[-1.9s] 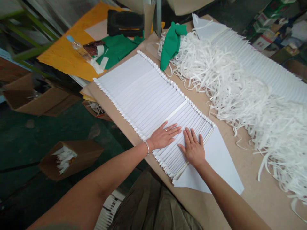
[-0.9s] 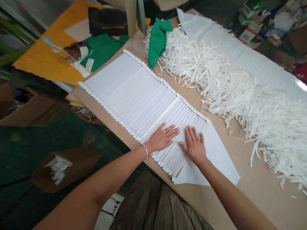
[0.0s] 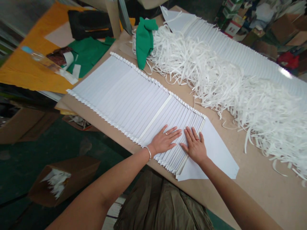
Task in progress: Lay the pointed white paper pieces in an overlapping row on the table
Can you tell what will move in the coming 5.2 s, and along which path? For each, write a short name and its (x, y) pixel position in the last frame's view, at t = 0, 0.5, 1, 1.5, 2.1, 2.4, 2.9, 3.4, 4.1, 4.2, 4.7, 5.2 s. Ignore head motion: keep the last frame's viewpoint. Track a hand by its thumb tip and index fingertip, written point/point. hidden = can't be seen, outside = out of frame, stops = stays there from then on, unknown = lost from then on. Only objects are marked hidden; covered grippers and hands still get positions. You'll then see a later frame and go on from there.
row of overlapping pointed white paper pieces: (167, 125) (168, 126) (172, 127) (175, 130) (177, 133) (177, 133) (178, 134) (180, 134) (182, 136) (182, 135) (184, 137) (186, 139)
left hand: (176, 144)/(181, 135) (179, 146)/(186, 137) (184, 149)/(190, 140) (189, 152)/(195, 142) (194, 155)/(200, 146) (193, 155)/(200, 146) (195, 156)/(201, 146) (201, 161)/(207, 151) (203, 162)/(211, 154) (203, 161)/(211, 155) (203, 161)/(212, 155) (205, 165)/(212, 155)
right hand: (182, 144)/(186, 130) (185, 146)/(190, 132) (190, 148)/(194, 134) (194, 151)/(199, 137) unknown

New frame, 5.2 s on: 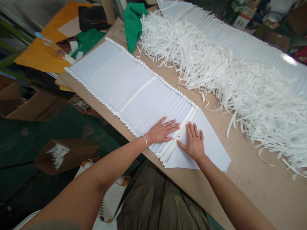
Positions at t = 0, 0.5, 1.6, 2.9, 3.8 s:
row of overlapping pointed white paper pieces: (154, 111) (155, 112) (150, 114) (144, 104) (151, 109)
left hand: (173, 138)/(180, 129) (163, 134)/(165, 121) (149, 131)/(148, 119) (127, 102)/(127, 92) (156, 147)/(166, 137)
right hand: (179, 140)/(188, 125) (178, 128)/(184, 115) (170, 125)/(174, 111) (160, 99)/(168, 92) (173, 151)/(186, 139)

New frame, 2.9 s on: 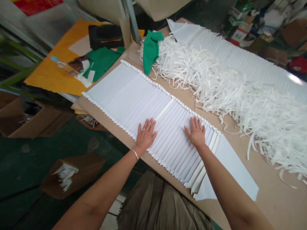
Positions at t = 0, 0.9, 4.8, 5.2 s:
row of overlapping pointed white paper pieces: (173, 133) (187, 143) hidden hidden
left hand: (156, 131)/(156, 120) (190, 178)/(200, 168) outside outside
right hand: (188, 127)/(194, 118) (207, 182)/(220, 169) unknown

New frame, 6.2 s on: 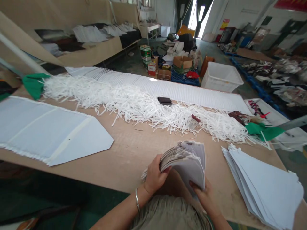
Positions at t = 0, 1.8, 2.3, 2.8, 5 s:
stack of pointed white paper pieces: (182, 169) (178, 192) (179, 189) (180, 186) (150, 167)
left hand: (169, 167)/(166, 156) (171, 187)/(168, 172) (170, 189)/(167, 177) (163, 186)/(161, 174) (120, 180)/(124, 181)
right hand: (192, 183)/(192, 174) (193, 195)/(193, 179) (190, 194)/(190, 178) (190, 190)/(190, 178) unknown

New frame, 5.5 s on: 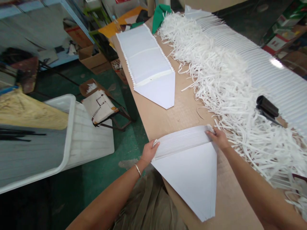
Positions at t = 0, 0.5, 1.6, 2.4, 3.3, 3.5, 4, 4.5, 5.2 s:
stack of pointed white paper pieces: (189, 166) (190, 167) (151, 97) (151, 88) (154, 87) (154, 89) (150, 86) (151, 87) (154, 88)
left hand: (161, 143)/(160, 144) (159, 140)/(159, 142) (129, 92)/(134, 95) (132, 79)/(132, 85) (134, 83)/(133, 86) (134, 82)/(133, 86) (142, 86)/(144, 80) (142, 87)/(144, 80) (146, 82)/(150, 76)

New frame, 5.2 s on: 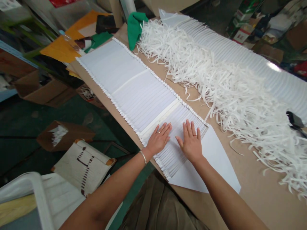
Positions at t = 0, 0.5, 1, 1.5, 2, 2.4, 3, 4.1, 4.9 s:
stack of pointed white paper pieces: (192, 152) (188, 151) (191, 154) (197, 158) (197, 159) (200, 160) (202, 164) (208, 168) (213, 174)
right hand: (180, 139)/(186, 125) (176, 144)/(178, 130) (185, 153)/(187, 138) (183, 150)/(185, 135) (185, 155)/(186, 140) (197, 164)/(198, 149) (192, 160)/(193, 146) (215, 181)/(219, 167) (227, 184)/(227, 171)

